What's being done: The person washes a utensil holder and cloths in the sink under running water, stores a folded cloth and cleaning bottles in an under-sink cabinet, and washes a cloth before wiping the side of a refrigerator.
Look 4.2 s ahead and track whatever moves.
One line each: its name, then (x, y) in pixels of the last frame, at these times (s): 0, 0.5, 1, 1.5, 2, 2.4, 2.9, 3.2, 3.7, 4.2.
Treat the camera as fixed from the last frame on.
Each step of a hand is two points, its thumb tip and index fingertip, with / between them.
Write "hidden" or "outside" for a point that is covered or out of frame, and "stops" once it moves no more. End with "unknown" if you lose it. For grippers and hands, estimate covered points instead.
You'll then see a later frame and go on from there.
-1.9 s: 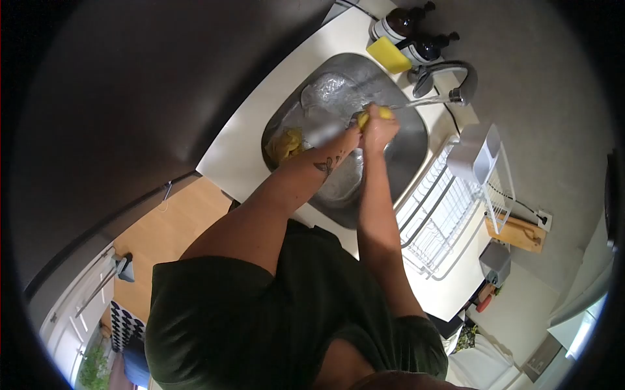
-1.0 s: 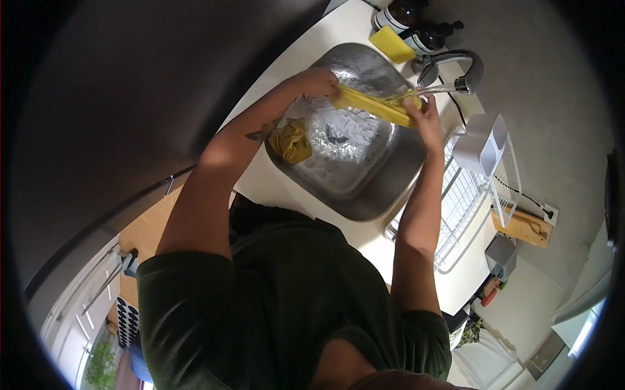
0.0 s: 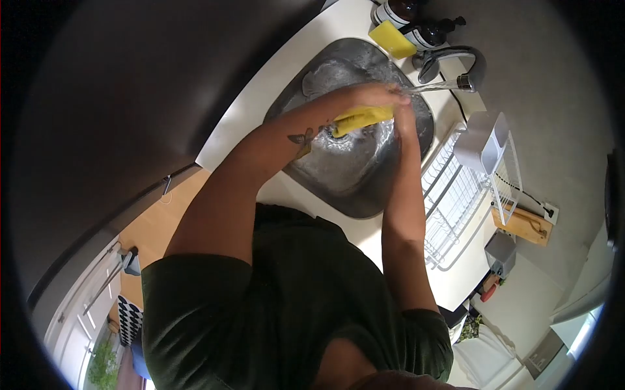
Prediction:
yellow cloth: (363, 118) (371, 99) (385, 105) (359, 112) (427, 43) (431, 42) (417, 60) (386, 85) (373, 131) (362, 107)
left hand: (407, 91)/(399, 99) (345, 63)/(357, 70) (377, 80)/(380, 94) (387, 98)/(381, 95) (431, 18)/(441, 24) (431, 15)/(444, 25) (432, 42)/(435, 50) (404, 55)/(411, 58) (389, 92)/(394, 102) (354, 95)/(344, 94)
right hand: (398, 92)/(388, 87) (386, 110)/(392, 103) (381, 97)/(376, 104) (490, 85)/(486, 80) (464, 16)/(457, 21) (461, 17)/(453, 25) (493, 82)/(488, 73) (413, 82)/(431, 75) (392, 93)/(392, 101) (390, 116)/(394, 119)

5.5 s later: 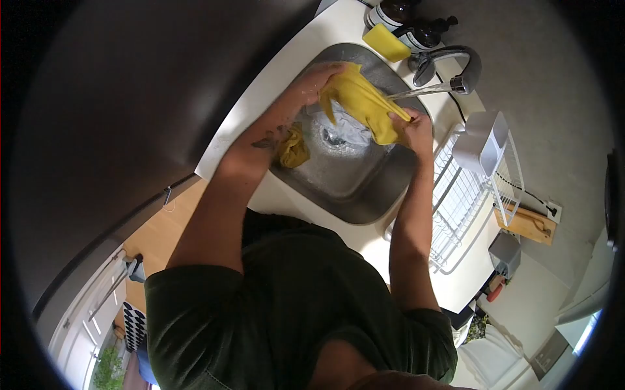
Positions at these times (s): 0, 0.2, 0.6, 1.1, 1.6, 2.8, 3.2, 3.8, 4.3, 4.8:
yellow cloth: (364, 100) (362, 103) (368, 124) (368, 108) (371, 129) (368, 107) (371, 125) (376, 103) (389, 120) (368, 119)
left hand: (350, 76)/(351, 78) (367, 104)/(374, 106) (381, 96)/(385, 110) (342, 91)/(334, 92) (373, 97)/(376, 110) (369, 104)/(374, 110) (382, 93)/(384, 103) (356, 105)/(357, 91) (380, 118)/(400, 98) (359, 126)/(360, 115)
right hand: (387, 120)/(392, 110) (359, 93)/(359, 93) (388, 101)/(388, 106) (400, 111)/(399, 105) (377, 102)/(378, 104) (369, 100)/(371, 100) (389, 104)/(387, 109) (387, 115)/(385, 99) (381, 121)/(378, 116) (366, 122)/(369, 112)

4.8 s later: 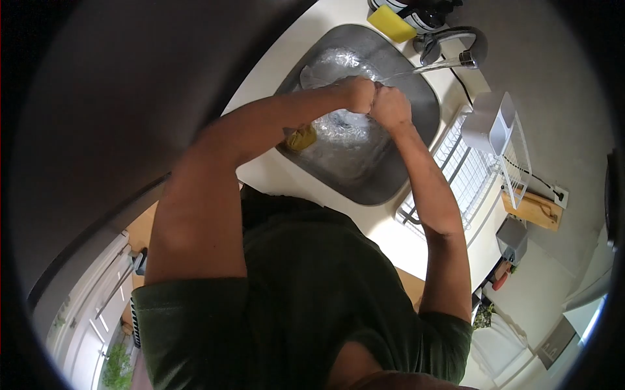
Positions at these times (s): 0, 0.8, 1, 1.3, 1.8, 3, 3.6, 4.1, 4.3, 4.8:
yellow cloth: (376, 98) (363, 139) (379, 177) (376, 233) (388, 239) stops
yellow cloth: (300, 137) (300, 137) (300, 137) (300, 137) (300, 137) (363, 91) (358, 117) (376, 112) (359, 106) (419, 36)
left hand: (367, 105)/(368, 95) (339, 146)/(337, 137) (368, 89)/(361, 75) (441, 62)/(419, 60) (350, 103)/(349, 85) (367, 64)/(372, 68) (369, 94)/(368, 106) (352, 89)/(349, 90) (385, 86)/(382, 91) outside/(438, 8)
right hand: (374, 100)/(377, 92) (365, 151)/(380, 139) (366, 190)/(392, 178) (363, 241)/(380, 228) (381, 251)/(395, 230) (375, 121)/(377, 109) (381, 95)/(379, 95) (428, 98)/(429, 106) (480, 74)/(475, 70) outside/(455, 5)

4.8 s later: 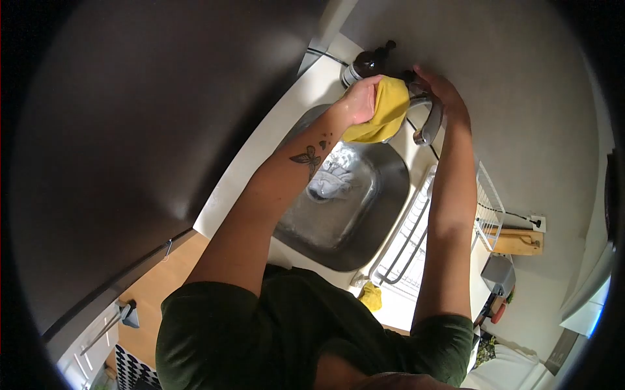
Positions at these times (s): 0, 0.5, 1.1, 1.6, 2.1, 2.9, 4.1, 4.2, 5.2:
yellow cloth: (383, 112) (388, 104) (368, 124) (357, 166) (358, 156) (355, 173) (342, 165) (343, 162) (347, 179)
left hand: (382, 75)/(399, 83) (389, 71)/(404, 77) (373, 91)/(388, 102) (371, 138)/(384, 147) (366, 128)/(378, 137) (332, 185)/(331, 183) (343, 173)/(338, 161) (331, 170)/(326, 157) (373, 150)/(374, 160)
right hand: (418, 66)/(416, 73) (413, 71)/(408, 80) (407, 135)/(397, 136) (396, 130)/(390, 134) (381, 156)/(375, 154) (390, 146)/(388, 159) (367, 145)/(363, 150) (367, 147)/(364, 149) (373, 151)/(366, 149)

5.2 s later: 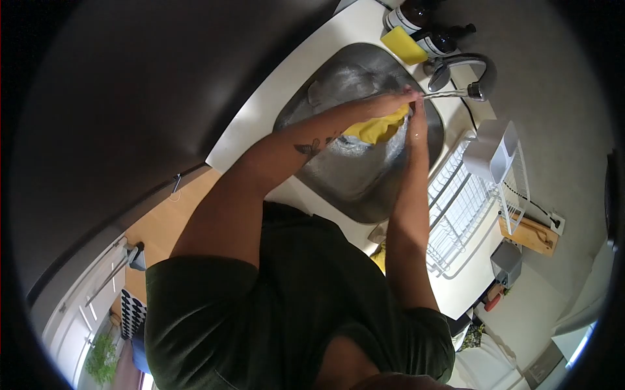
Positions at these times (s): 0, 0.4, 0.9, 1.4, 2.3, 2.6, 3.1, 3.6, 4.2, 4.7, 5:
yellow cloth: (379, 126) (382, 115) (388, 138) (381, 119) (399, 119) (410, 123) (414, 112) (416, 112) (412, 99) (419, 102) (417, 109)
left hand: (415, 98)/(413, 110) (357, 105)/(348, 98) (394, 107)/(396, 114) (417, 103)/(408, 115) (356, 71)/(354, 69) (425, 112)/(422, 84) (403, 93)/(405, 89) (344, 91)/(337, 80) (368, 103)/(361, 86) (374, 102)/(377, 94) (342, 96)/(350, 90)
right hand: (412, 100)/(405, 98) (419, 104)/(422, 111) (394, 100)/(398, 105) (414, 96)/(407, 92) (446, 120)/(443, 107) (432, 101)/(432, 90) (441, 96)/(442, 88) (449, 99)/(450, 91) (449, 79)/(451, 73) (462, 89)/(463, 85) (458, 100)/(462, 94)

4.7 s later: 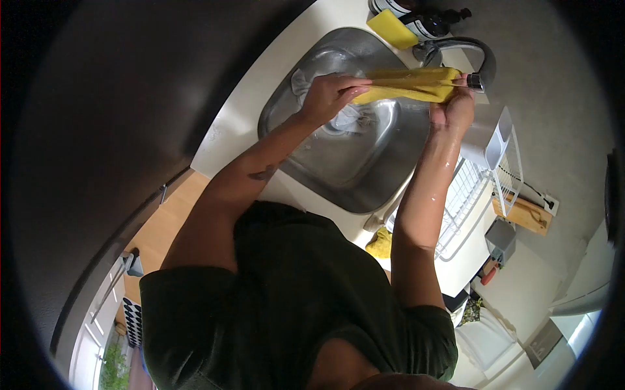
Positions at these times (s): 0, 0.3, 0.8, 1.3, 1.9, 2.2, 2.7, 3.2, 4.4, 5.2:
yellow cloth: (408, 85) (406, 92) (403, 98) (391, 88) (358, 130) stops
left hand: (364, 91)/(368, 83) (331, 89)/(340, 82) (293, 143)/(320, 122) (327, 88)/(327, 86) (320, 60)/(347, 75) (331, 76)/(350, 94) (315, 107)/(313, 100) (317, 101)/(317, 93) (308, 103)/(307, 95) (308, 95)/(309, 89)
right hand: (458, 76)/(458, 72) (453, 86)/(457, 81) (447, 89)/(449, 87) (433, 86)/(434, 80) (371, 114)/(376, 110) (367, 124)/(366, 127) (361, 320)/(362, 321) (385, 320)/(372, 316) (346, 310)/(353, 306) (353, 326)/(353, 329)

